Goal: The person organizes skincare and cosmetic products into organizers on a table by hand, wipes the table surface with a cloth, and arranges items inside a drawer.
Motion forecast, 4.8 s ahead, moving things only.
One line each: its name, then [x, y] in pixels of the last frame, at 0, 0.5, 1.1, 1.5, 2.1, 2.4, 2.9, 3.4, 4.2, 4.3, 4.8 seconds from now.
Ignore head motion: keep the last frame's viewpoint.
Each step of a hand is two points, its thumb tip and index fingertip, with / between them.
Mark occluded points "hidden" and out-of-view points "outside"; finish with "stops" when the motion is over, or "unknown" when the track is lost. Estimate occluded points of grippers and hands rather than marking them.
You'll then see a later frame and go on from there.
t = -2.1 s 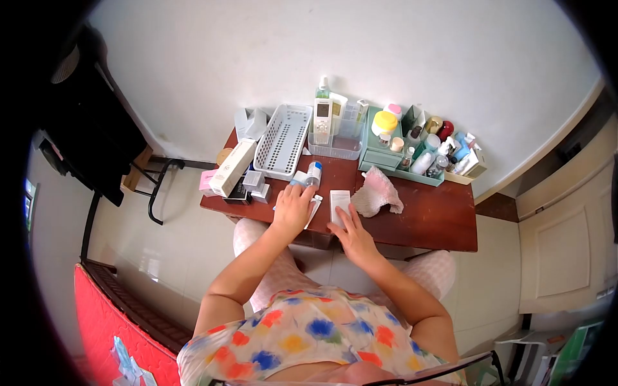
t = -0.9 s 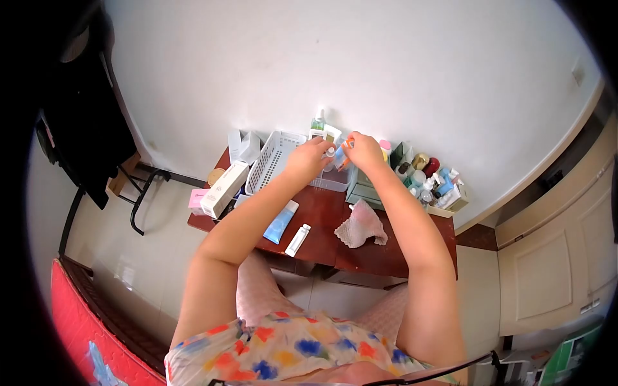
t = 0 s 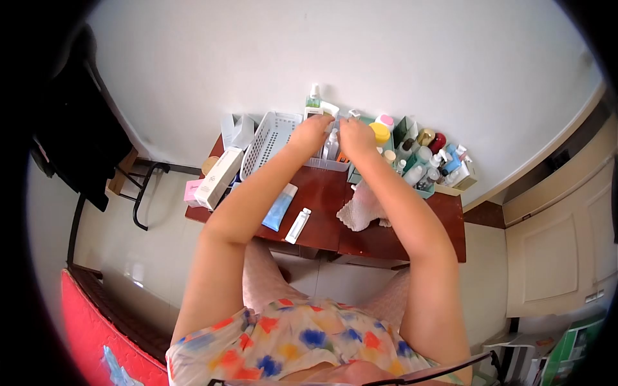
blue tube with white cap: [280, 207] [280, 207] [281, 204] [282, 217] [288, 207] [296, 149] [320, 134] [328, 129] [318, 128] [319, 130] [325, 137]
small white tube: [298, 226] [298, 226] [302, 219] [308, 225] [328, 217] [333, 194] [338, 183] [324, 162] [307, 146] stops
pink and white cloth: [362, 209] [361, 207] [351, 215] stops
left hand: [326, 134]/[332, 120] [254, 220]/[255, 210] [283, 234]/[283, 213] [280, 246]/[287, 227] [280, 213]/[286, 202] [288, 150]/[291, 140] [317, 120]/[316, 113] [332, 118]/[334, 110] [317, 121]/[320, 120] [304, 131]/[309, 128] [303, 169]/[309, 164]
right hand: [341, 133]/[344, 127] [351, 209]/[352, 203] [292, 255]/[285, 230] [307, 250]/[299, 241] [328, 225]/[327, 212] [339, 201]/[339, 191] [345, 190]/[345, 180] [332, 167]/[333, 157] [309, 145]/[307, 140] [307, 143]/[306, 140] [321, 138]/[321, 136]

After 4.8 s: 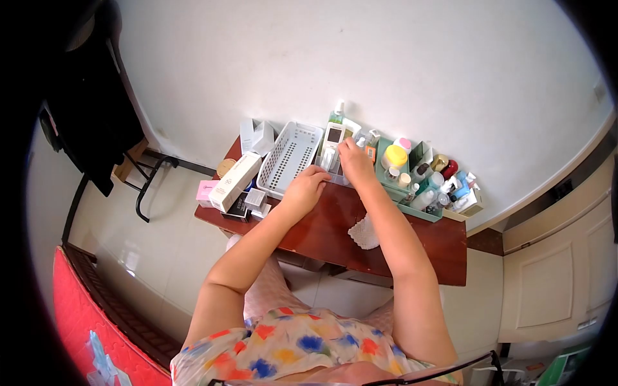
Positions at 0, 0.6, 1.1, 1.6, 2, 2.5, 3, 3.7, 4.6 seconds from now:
blue tube with white cap: [344, 154] [350, 164] [341, 163] [341, 163] [341, 163] [359, 162] [363, 162] [363, 162] [352, 167]
pink and white cloth: [365, 233] [365, 233] [380, 249] [384, 253] stops
small clear pump bottle: hidden hidden [377, 216] [362, 212] [327, 186] [332, 161] [337, 161] [332, 167] [331, 169]
left hand: [323, 183]/[329, 179] [332, 198]/[336, 191] [364, 214]/[372, 203] [357, 214]/[361, 207] [323, 184]/[323, 177] [329, 155]/[329, 151] [339, 153]/[340, 151] [331, 160]/[333, 159] [220, 206]/[210, 180]
right hand: [342, 154]/[342, 152] [361, 167]/[361, 163] [379, 241]/[383, 239] [367, 220]/[369, 209] [337, 187]/[333, 176] [345, 188]/[348, 164] [352, 194]/[352, 171] [350, 191]/[351, 170] [273, 184]/[267, 164]

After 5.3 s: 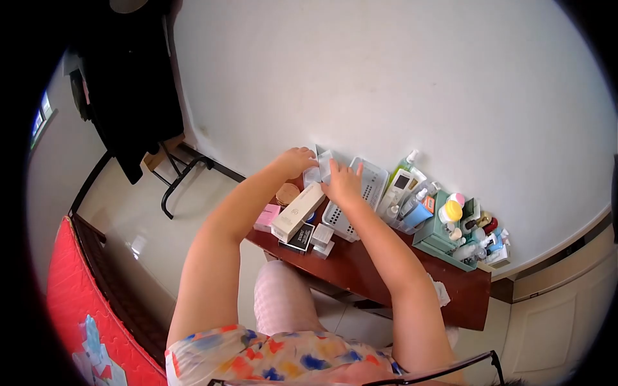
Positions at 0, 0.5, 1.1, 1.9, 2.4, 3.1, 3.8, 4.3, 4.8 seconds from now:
tall silver carton: [311, 164] [313, 162] [336, 137] [362, 161] [375, 150] [368, 162] [369, 174] stops
tall silver carton: [326, 165] [342, 161] [384, 156] [389, 165] [382, 164] [376, 168] [372, 173] [381, 169] [381, 169]
left hand: [301, 168]/[316, 165] [301, 161]/[317, 151] [337, 135]/[330, 123] [366, 146]/[360, 141] [379, 142]/[376, 146] [366, 161]/[361, 149] [338, 168]/[339, 150] [284, 244]/[265, 212] [292, 230]/[282, 208]
right hand: [324, 184]/[334, 161] [347, 157]/[359, 143] [411, 138]/[410, 140] [397, 150]/[410, 138] [392, 150]/[400, 139] [385, 161]/[387, 148] [384, 170]/[376, 159] [323, 255]/[329, 228] [318, 245]/[324, 228]

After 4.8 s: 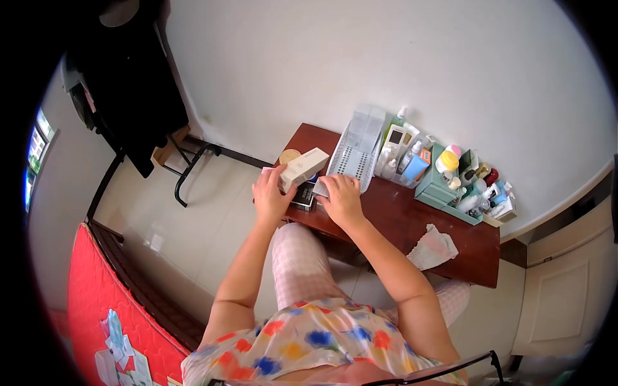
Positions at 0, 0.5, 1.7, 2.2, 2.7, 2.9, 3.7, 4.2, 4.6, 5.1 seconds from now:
long cream carton: [302, 168] [348, 128] [358, 129] [356, 132] [359, 125] stops
small silver box: [323, 187] [357, 153] [367, 148] [365, 155] [365, 152] stops
pink box: [267, 173] [267, 173] [267, 173] [267, 173] [267, 173] [267, 173] [275, 181] [274, 160] [313, 152] [337, 152]
black box: [302, 196] [302, 196] [302, 196] [302, 196] [302, 196] [302, 196] [294, 194] [337, 160] [348, 161] [352, 161]
left hand: [294, 186]/[284, 166] [329, 161]/[312, 140] [356, 150]/[344, 136] [342, 167]/[351, 162] [336, 159]/[347, 151] [296, 158]/[303, 144] [269, 194]/[274, 164] [275, 175]/[266, 145] [310, 169]/[308, 136] [332, 169]/[337, 139]
right hand: [320, 198]/[323, 179] [350, 164]/[361, 136] [366, 152]/[366, 154] [359, 174]/[362, 169] [357, 169]/[360, 166] [357, 171]/[356, 164] [299, 209]/[301, 183] [337, 177]/[352, 158] [352, 174]/[359, 156] [353, 176]/[357, 164]

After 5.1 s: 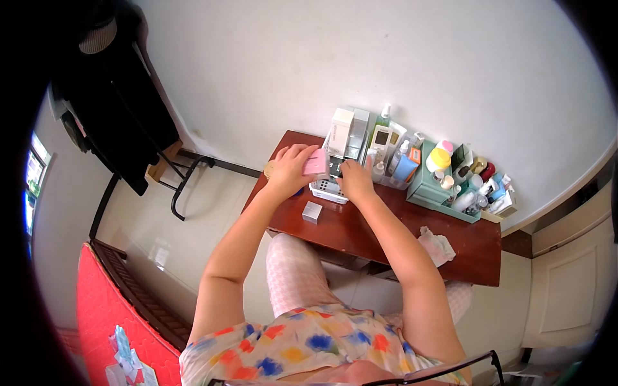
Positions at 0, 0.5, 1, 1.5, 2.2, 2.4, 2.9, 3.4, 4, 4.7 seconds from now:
small silver box: [312, 211] [312, 211] [312, 211] [309, 215] [352, 209] [365, 167] [356, 140] [355, 139] [354, 145] [354, 145]
pink box: [315, 162] [336, 157] stops
round blue jar: [291, 184] [291, 184] [291, 184] [296, 186] [307, 188] [332, 175] [349, 176] [351, 174] stops
jar with gold lid: [269, 169] [269, 169] [269, 169] [269, 169] [269, 169] [269, 169] [269, 169] [269, 169] [280, 170] [283, 194]
left hand: [314, 179]/[316, 147] [328, 169]/[338, 149] [278, 176]/[273, 162] [288, 198]/[301, 174] [304, 202]/[312, 173] [329, 190]/[337, 161] [341, 189]/[356, 165] [346, 186]/[356, 163] [289, 181]/[285, 155] [288, 204]/[282, 182]
right hand: [340, 183]/[342, 169] [345, 190]/[351, 177] [335, 210]/[336, 198] [309, 227]/[304, 203] [353, 219]/[349, 200] [362, 179]/[365, 156] [357, 150]/[360, 138] [360, 148]/[357, 146] [332, 201]/[330, 199] [308, 221]/[299, 202]

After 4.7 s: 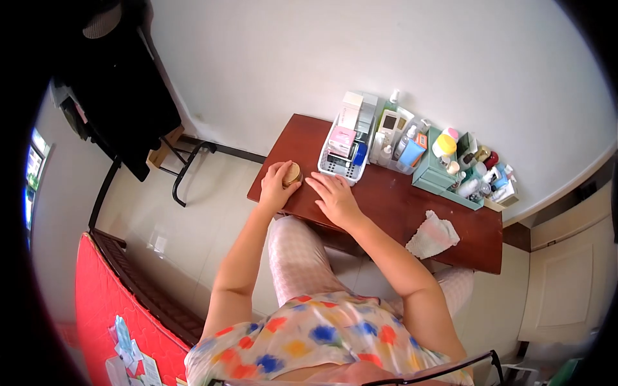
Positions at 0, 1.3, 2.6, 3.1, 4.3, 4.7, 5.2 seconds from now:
pink and white cloth: [434, 236] [434, 236] [498, 228] [456, 232] [470, 239] [481, 227] [404, 200]
jar with gold lid: [292, 175] [342, 167] stops
left hand: [297, 185]/[290, 163] [323, 191]/[320, 179] [415, 227]/[413, 223] [414, 224]/[413, 221] [406, 218]/[405, 218] [402, 221]/[403, 221] [324, 200]/[326, 198]
right hand: [318, 201]/[310, 181] [406, 221]/[404, 207] [488, 223]/[494, 214] [436, 248]/[436, 232] [477, 243]/[480, 230] [466, 230]/[478, 222] [390, 217]/[398, 200]

